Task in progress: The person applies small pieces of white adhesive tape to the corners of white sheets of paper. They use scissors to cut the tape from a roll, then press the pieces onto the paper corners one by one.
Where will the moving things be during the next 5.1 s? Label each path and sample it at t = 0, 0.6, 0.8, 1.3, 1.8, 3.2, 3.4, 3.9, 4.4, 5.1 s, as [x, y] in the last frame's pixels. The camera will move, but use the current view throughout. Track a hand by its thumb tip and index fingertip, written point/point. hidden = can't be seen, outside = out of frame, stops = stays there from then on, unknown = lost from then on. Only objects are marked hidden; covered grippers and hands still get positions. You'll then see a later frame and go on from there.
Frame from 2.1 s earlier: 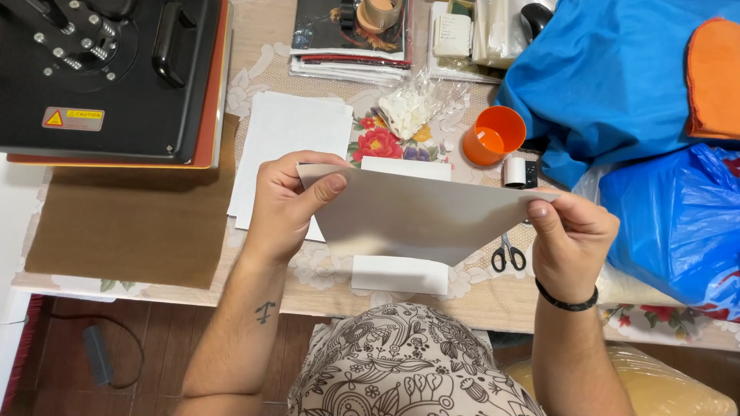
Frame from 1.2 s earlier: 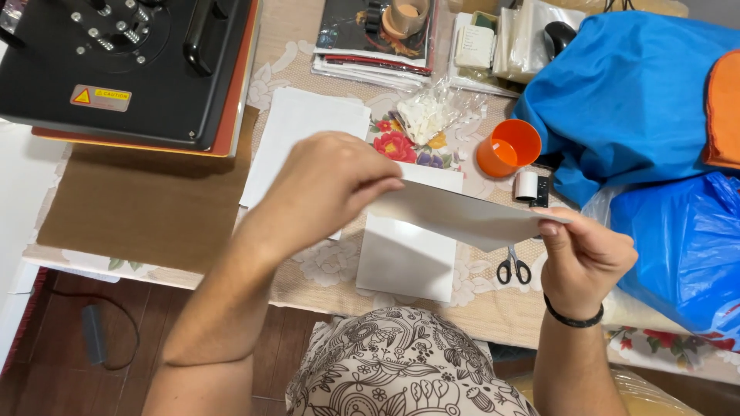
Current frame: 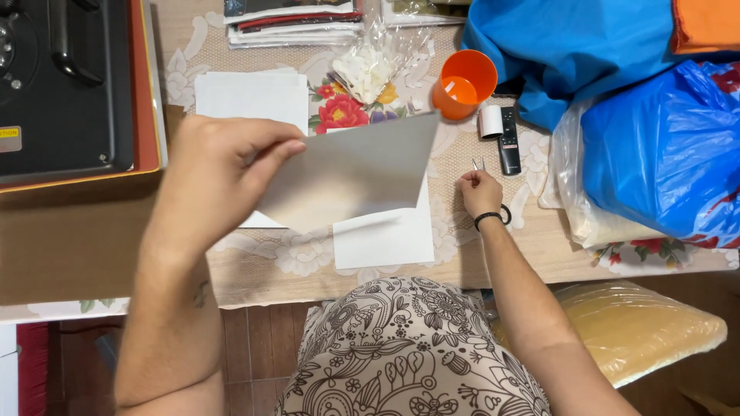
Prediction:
pair of white sheets: [347, 173] [185, 148] [254, 149] [363, 199] stops
small white tape piece: [454, 186] [458, 182] [456, 183] [450, 179] [439, 172] [401, 240] [405, 231] [401, 215] [389, 192] [326, 180]
left hand: [297, 144]/[299, 141] [79, 134]/[78, 129] [167, 114]/[166, 110] [349, 130]/[351, 129] [423, 161]/[431, 165] [409, 213]/[426, 214] [409, 202]/[418, 193] [406, 212]/[403, 207] [378, 193]/[385, 193] [315, 191]/[321, 192]
right hand: [461, 182]/[461, 181] [459, 183]/[467, 187] [446, 183]/[463, 193] [457, 190]/[463, 194] [444, 167]/[439, 176] [422, 222]/[417, 221] [426, 216]/[423, 217] [416, 201]/[418, 205] [411, 197]/[410, 202] [414, 106]/[410, 108]

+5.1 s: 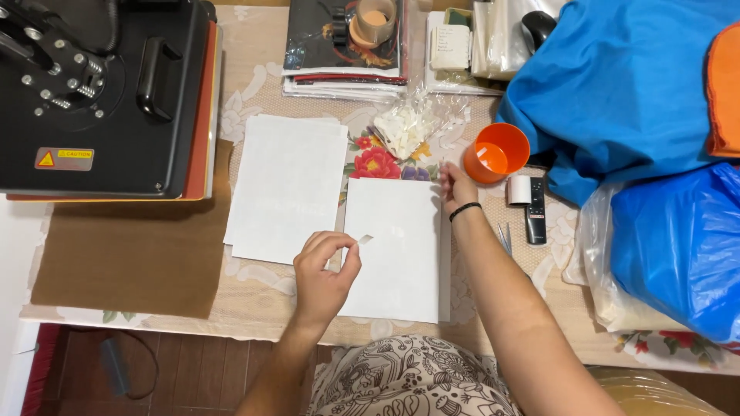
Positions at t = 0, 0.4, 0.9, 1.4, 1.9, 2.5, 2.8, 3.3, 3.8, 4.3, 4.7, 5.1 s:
pair of white sheets: [392, 248] [392, 248] [392, 248] [392, 248] [393, 249] [399, 251] [400, 250] [402, 247] [426, 238] [431, 248] [424, 241] [419, 237]
small white tape piece: [365, 239] [399, 267] [427, 301] [460, 228] hidden hidden hidden [487, 200] [569, 174] [627, 186] [620, 179] [615, 176]
left hand: [352, 245]/[358, 248] [385, 273]/[387, 269] [405, 332]/[418, 307] [355, 258]/[389, 256] [363, 224]/[343, 212] [365, 222]/[350, 221] [366, 223]/[353, 219] [351, 231]/[351, 218] [346, 219]/[344, 202] [347, 205]/[350, 186] [339, 199]/[340, 178] [337, 195]/[336, 174]
right hand: [448, 165]/[445, 166] [424, 198]/[421, 211] [447, 293]/[433, 293] [471, 234]/[461, 226] [431, 244]/[457, 223] [430, 246]/[455, 226] [431, 248]/[457, 228] [457, 220]/[488, 205] [518, 212]/[564, 184] [559, 229]/[618, 197] [555, 229]/[616, 187] [562, 232]/[612, 182]

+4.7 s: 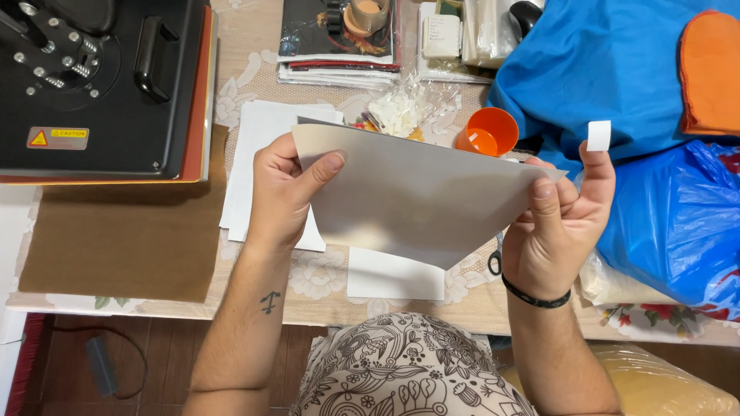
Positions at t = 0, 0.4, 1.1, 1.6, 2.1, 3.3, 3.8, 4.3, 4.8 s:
pair of white sheets: [420, 194] [415, 189] [339, 105] [357, 131] [418, 211] [432, 215] [394, 204] [384, 159] [397, 172]
small white tape piece: [599, 135] [594, 131] [518, 143] [527, 149] [600, 136] [631, 147] [512, 213] [628, 256] [548, 159]
left hand: [339, 157]/[339, 139] [337, 151]/[336, 135] [208, 77]/[204, 39] [245, 96]/[235, 85] [342, 200]/[336, 190] [396, 181]/[393, 186] [378, 203]/[381, 211] [351, 225]/[216, 232] [303, 209]/[298, 192]
right hand: [541, 183]/[596, 146] [547, 182]/[592, 141] [474, 199]/[518, 158] [455, 215]/[523, 156] [533, 192]/[594, 148] [508, 206]/[617, 164] [467, 215]/[514, 202] [534, 210]/[549, 206] [519, 172]/[540, 160]

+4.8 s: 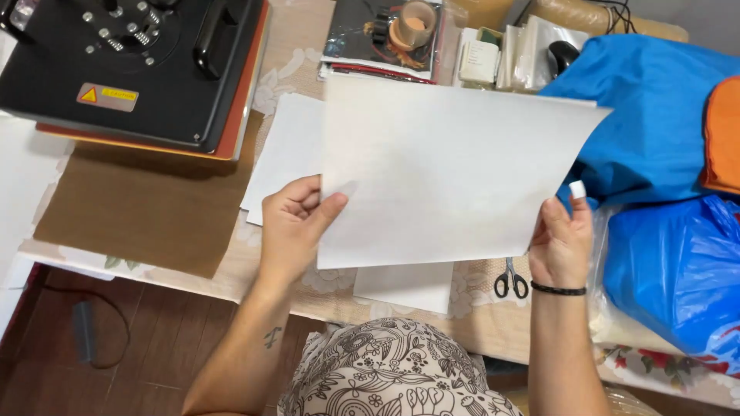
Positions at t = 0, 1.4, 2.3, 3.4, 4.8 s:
pair of white sheets: [439, 176] [452, 173] [445, 226] [433, 227] [453, 220]
small white tape piece: [577, 190] [600, 191] [555, 176] [501, 177] hidden
left hand: [345, 196]/[341, 180] [402, 196]/[370, 132] [476, 175]/[471, 193] [474, 170]/[457, 172] [450, 183]/[459, 190]
right hand: [548, 198]/[569, 190] [554, 208]/[600, 198] [515, 221]/[561, 189] [498, 188]/[506, 190] [497, 191]/[498, 188]

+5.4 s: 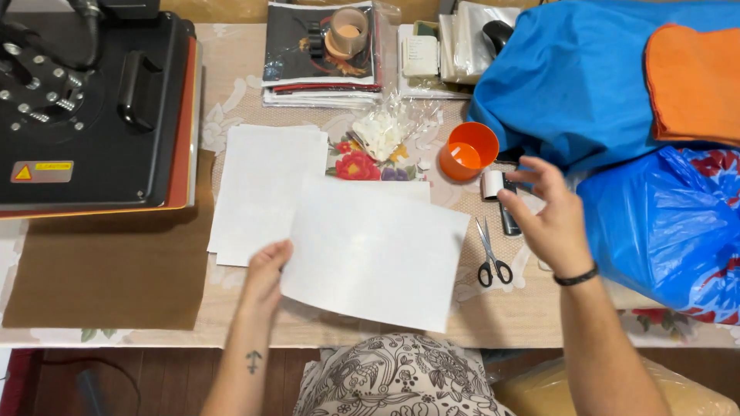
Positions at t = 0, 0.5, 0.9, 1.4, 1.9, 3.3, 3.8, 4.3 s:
pair of white sheets: [376, 254] [399, 277] stops
black-handled scissors: [490, 255] [490, 255] [490, 255] [490, 255] [490, 255] [472, 306] [466, 298] [468, 294]
small white tape piece: hidden hidden hidden [471, 142] [477, 251] [417, 243] [413, 249] [414, 242]
left hand: [292, 245]/[295, 241] [331, 269]/[328, 270] [328, 269]/[325, 267] [331, 261]/[325, 252] [471, 270]/[470, 245] [412, 253]/[430, 229] [407, 257]/[427, 232] [407, 250]/[425, 224]
right hand: [500, 194]/[521, 160] [466, 150]/[464, 140] [460, 156]/[458, 158] [476, 142]/[477, 143] [479, 242]/[474, 248] [466, 346]/[477, 330] [458, 335]/[469, 325] [460, 335]/[466, 320]

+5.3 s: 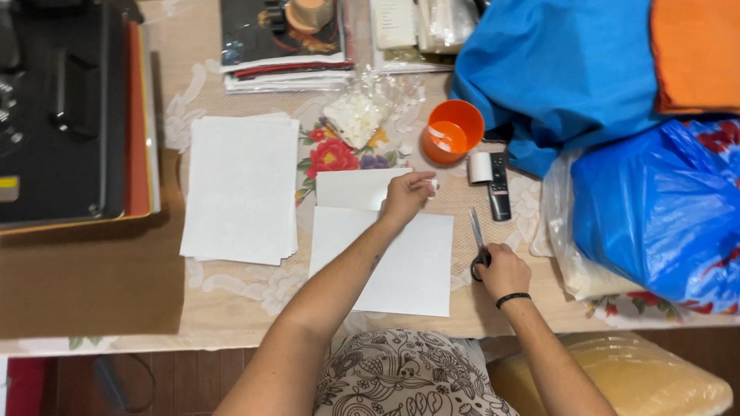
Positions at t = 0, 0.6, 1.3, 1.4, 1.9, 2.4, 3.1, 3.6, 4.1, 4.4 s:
black-handled scissors: [481, 247] [461, 293] hidden hidden hidden hidden hidden hidden hidden hidden
small white tape piece: [434, 184] [365, 223] [368, 278] stops
left hand: [432, 190]/[434, 174] [360, 220]/[364, 215] [355, 288]/[366, 279] [356, 289]/[366, 279] [354, 288]/[362, 279] stops
right hand: [479, 266]/[488, 250] [362, 233]/[368, 218] [378, 273]/[380, 263] [377, 273]/[377, 264] [379, 267]/[376, 261] [372, 266]/[374, 259] [373, 268]/[372, 263] [372, 271]/[373, 266] [371, 269]/[371, 268] [372, 270]/[375, 272]

